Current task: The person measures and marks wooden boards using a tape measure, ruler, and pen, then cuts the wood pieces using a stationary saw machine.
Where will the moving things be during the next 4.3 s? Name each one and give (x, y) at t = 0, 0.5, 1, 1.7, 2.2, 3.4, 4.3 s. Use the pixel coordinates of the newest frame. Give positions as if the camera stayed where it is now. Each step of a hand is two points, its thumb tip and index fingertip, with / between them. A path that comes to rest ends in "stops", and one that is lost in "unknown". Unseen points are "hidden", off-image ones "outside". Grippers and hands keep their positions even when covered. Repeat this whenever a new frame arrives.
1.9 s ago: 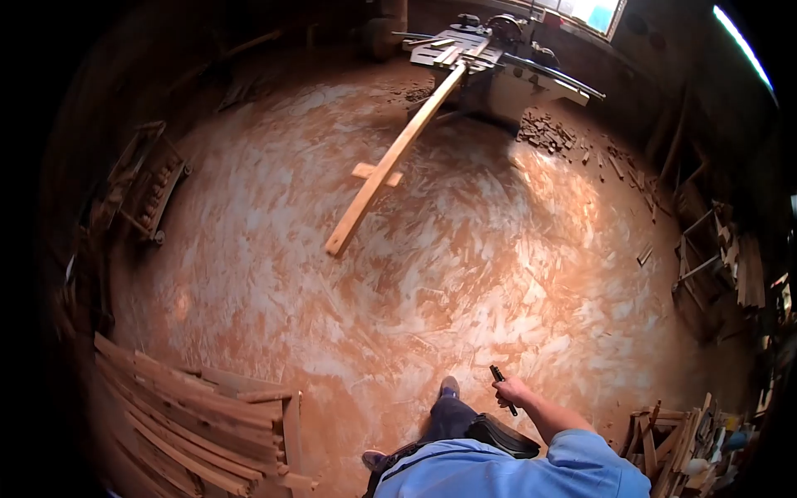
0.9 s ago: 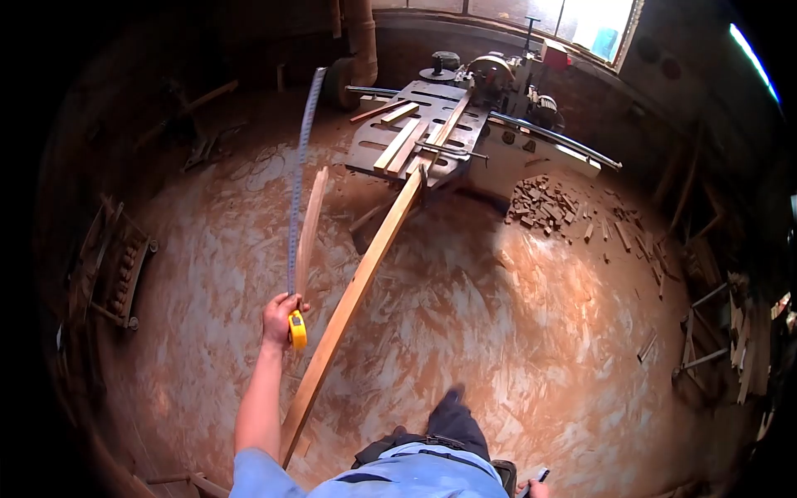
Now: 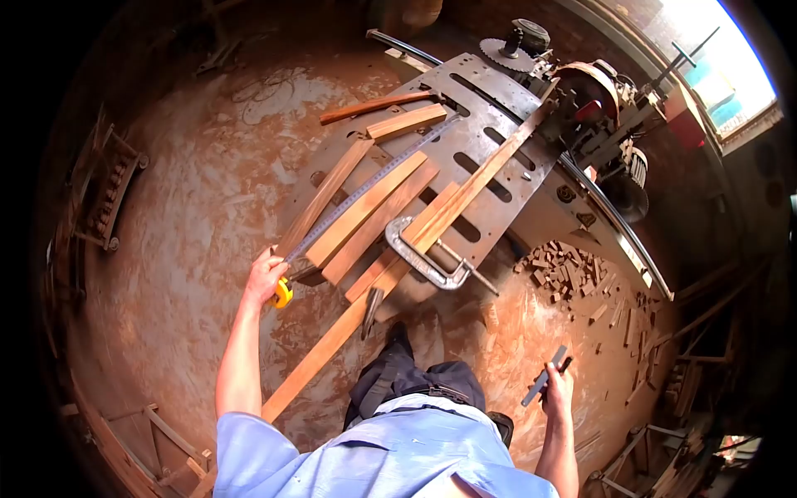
yellow tape measure: (283, 293) (294, 335) (330, 358) (294, 339) (301, 342) (321, 322) (321, 322)
black pen: (562, 370) (531, 158) (468, 120) (431, 148) stops
short steel ruler: (543, 377) (524, 183) (460, 146) (454, 139) stops
left hand: (284, 267)/(286, 266) (289, 305)/(291, 311) (323, 328)/(322, 336) (295, 310)/(293, 317) (302, 310)/(299, 310) (321, 283)/(320, 286) (321, 282)/(320, 284)
right hand: (549, 364)/(547, 366) (519, 167)/(523, 179) (461, 129)/(461, 134) (430, 160)/(439, 164) (425, 163)/(437, 167) (426, 163)/(433, 166) (425, 162)/(431, 165)

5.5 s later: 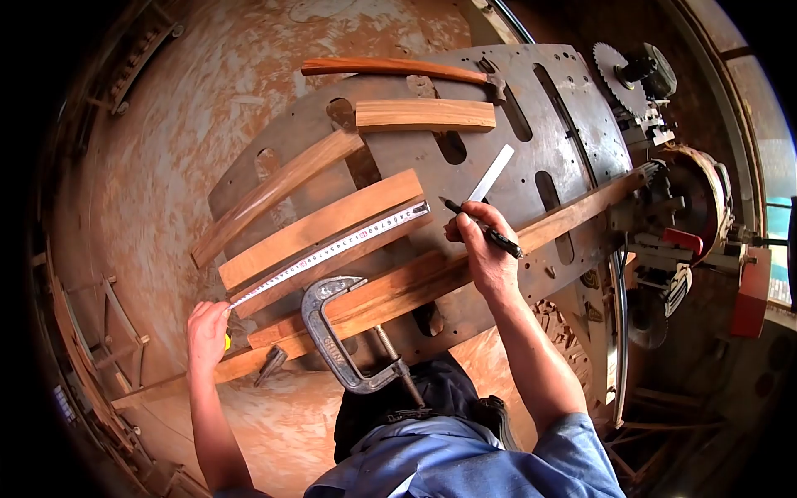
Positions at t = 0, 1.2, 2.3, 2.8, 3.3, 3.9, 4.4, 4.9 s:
yellow tape measure: (225, 340) (224, 344) (248, 337) stops
black pen: (483, 228) (482, 230) (482, 176) (480, 167) (479, 168) (484, 168) (475, 169) (473, 169)
left hand: (225, 312)/(225, 307) (225, 314)/(225, 310) (265, 291)/(263, 298) stops
right hand: (458, 217)/(459, 209) (450, 219)/(455, 203) (436, 175)/(442, 184) (438, 169)/(446, 180) (437, 169)/(443, 179) (441, 168)/(448, 180) (431, 173)/(441, 184) (429, 173)/(439, 183)

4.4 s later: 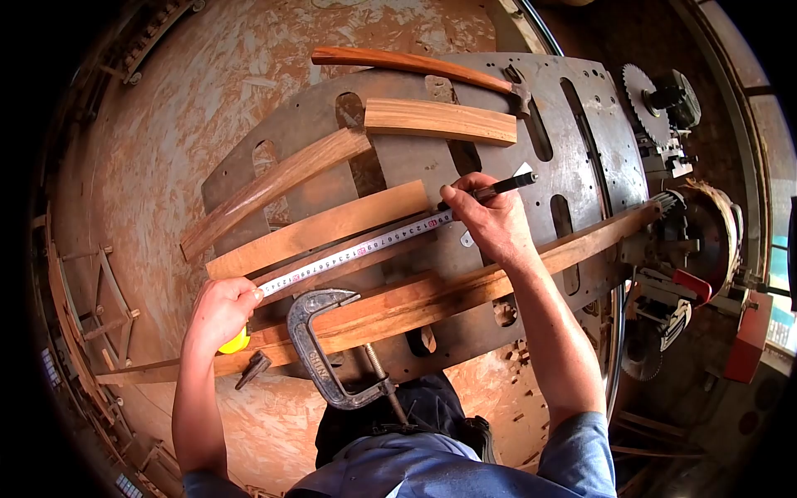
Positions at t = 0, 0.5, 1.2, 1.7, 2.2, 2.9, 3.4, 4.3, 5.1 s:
yellow tape measure: (234, 341) (234, 341) (233, 340) (233, 341) (233, 341) (233, 341) (233, 340) (206, 285) (289, 139)
black pen: (491, 190) (488, 190) (489, 190) (481, 193) (480, 193) (479, 194) (479, 195) (553, 263) (526, 259)
left hand: (256, 293)/(253, 301) (255, 292)/(252, 301) (255, 293)/(253, 302) (255, 293)/(253, 302) (256, 292)/(253, 301) (256, 292)/(254, 299) (256, 293)/(253, 301) (227, 235)/(229, 210) (248, 153)/(242, 116)
right hand: (443, 190)/(452, 201) (440, 189)/(449, 200) (441, 189)/(449, 203) (436, 199)/(444, 209) (435, 201)/(442, 207) (434, 203)/(442, 207) (434, 204)/(441, 208) (533, 234)/(534, 227) (516, 233)/(521, 223)

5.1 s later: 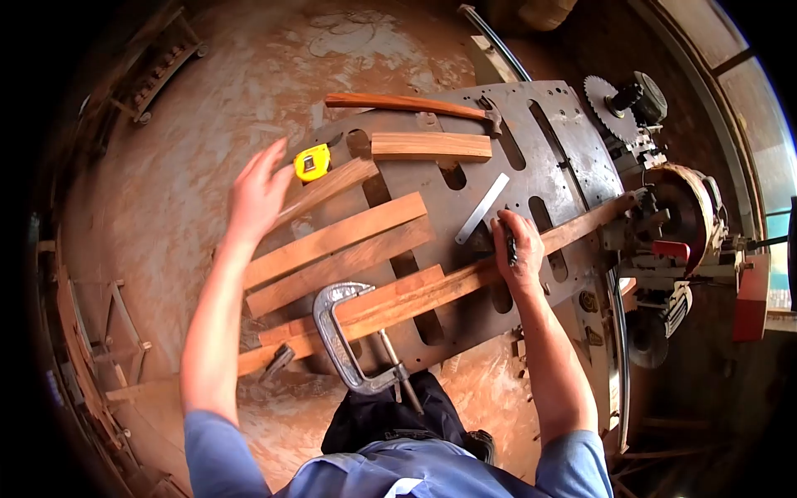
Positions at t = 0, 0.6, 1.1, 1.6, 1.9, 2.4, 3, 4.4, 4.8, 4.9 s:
black pen: (509, 244) (291, 387) (189, 439) (118, 418) (95, 387) (116, 331) (104, 294) hidden hidden hidden
left hand: (286, 169)/(282, 141) (348, 482)/(366, 487) (244, 496)/(248, 491) (242, 495)/(248, 494) (195, 469)/(200, 468) (127, 457)/(130, 456) (73, 347)/(74, 344) (114, 84)/(117, 82) unknown
right hand: (498, 224)/(501, 215) (532, 222)/(539, 198) (179, 431)/(176, 422) (113, 413)/(109, 408) (96, 390)/(92, 384) (114, 332)/(115, 326) (102, 294)/(106, 289) (133, 114)/(135, 115) unknown

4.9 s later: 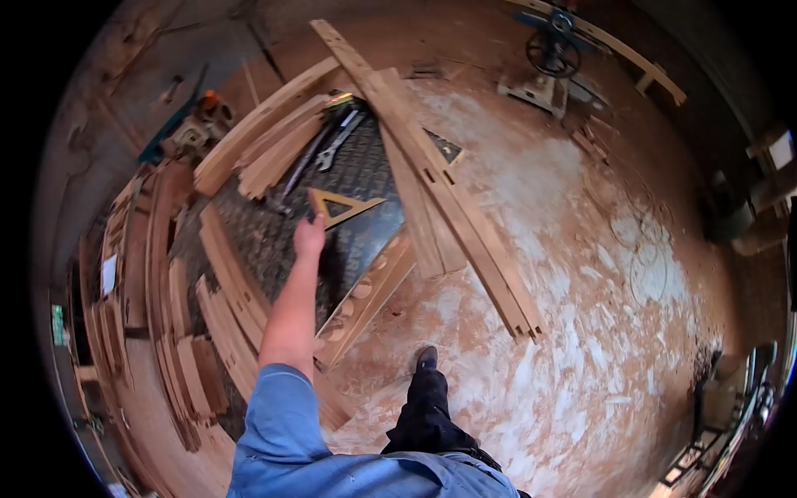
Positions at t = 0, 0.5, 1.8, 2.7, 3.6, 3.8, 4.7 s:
yellow triangle square: (333, 212) (309, 220) outside hidden hidden hidden hidden

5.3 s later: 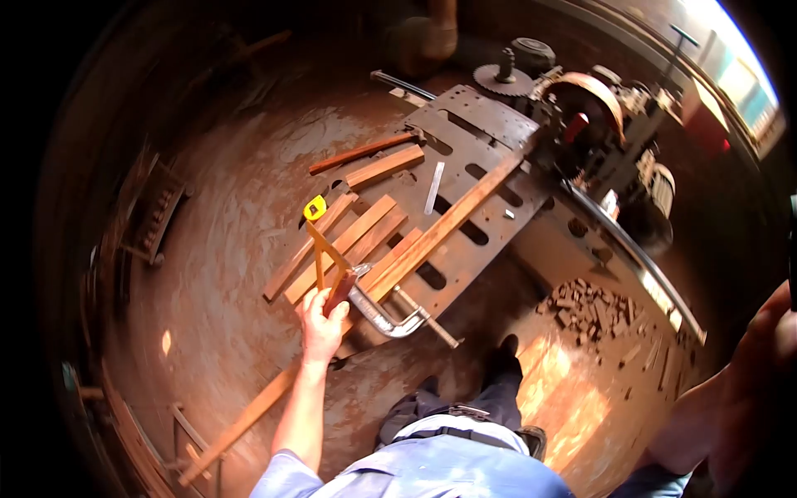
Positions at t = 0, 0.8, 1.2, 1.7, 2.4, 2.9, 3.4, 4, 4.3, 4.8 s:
black pen: hidden hidden hidden (427, 184) (471, 168) (504, 160) (511, 153) (492, 152) (490, 157) (485, 157)
reddish-brown wooden board: (361, 250) (361, 250) (361, 250) (360, 260) (360, 266) (415, 217) (422, 203) stops
yellow triangle square: (329, 264) (356, 222) (384, 222) (380, 224) (384, 222) (443, 174) stops
left hand: (344, 305)/(333, 293) (383, 254)/(363, 243) (393, 255)/(379, 239) (394, 251)/(376, 235) (386, 256)/(378, 234) (447, 204)/(437, 185) (459, 196)/(446, 175) (458, 200)/(441, 177) unknown

